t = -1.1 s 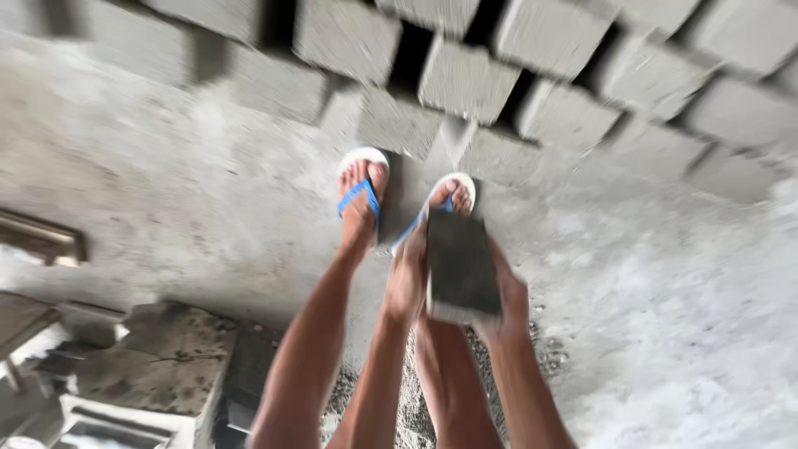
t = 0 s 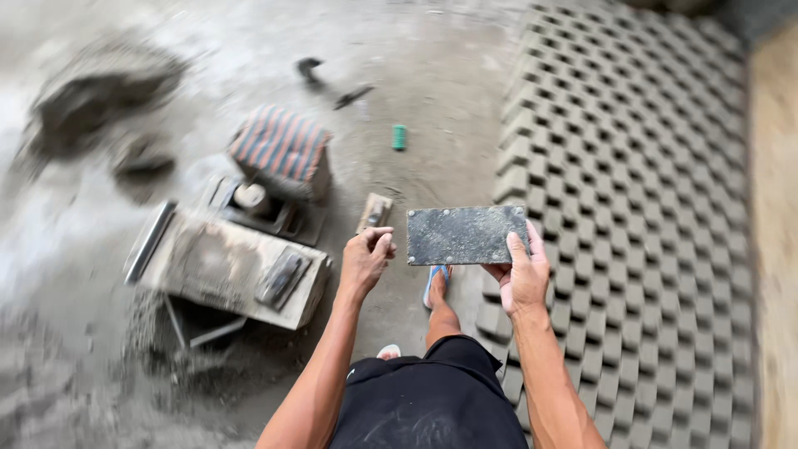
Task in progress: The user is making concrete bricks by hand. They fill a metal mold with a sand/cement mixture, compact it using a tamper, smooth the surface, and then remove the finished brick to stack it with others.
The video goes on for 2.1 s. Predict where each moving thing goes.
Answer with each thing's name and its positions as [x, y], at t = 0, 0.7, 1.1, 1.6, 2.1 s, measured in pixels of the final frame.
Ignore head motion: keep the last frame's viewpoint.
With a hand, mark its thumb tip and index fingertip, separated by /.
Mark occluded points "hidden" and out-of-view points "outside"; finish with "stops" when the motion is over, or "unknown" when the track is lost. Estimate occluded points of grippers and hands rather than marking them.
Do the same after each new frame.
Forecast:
dark rectangular metal plate: [466, 234] [215, 218] [122, 265] [153, 265] [194, 276]
left hand: [387, 244]/[391, 239] [219, 280]/[231, 272] [145, 313]/[172, 302] [164, 271]/[190, 280] [201, 270]/[223, 285]
right hand: [510, 240]/[523, 227] [214, 177]/[205, 158] [104, 218]/[90, 211] [123, 240]/[123, 246] [176, 266]/[168, 264]

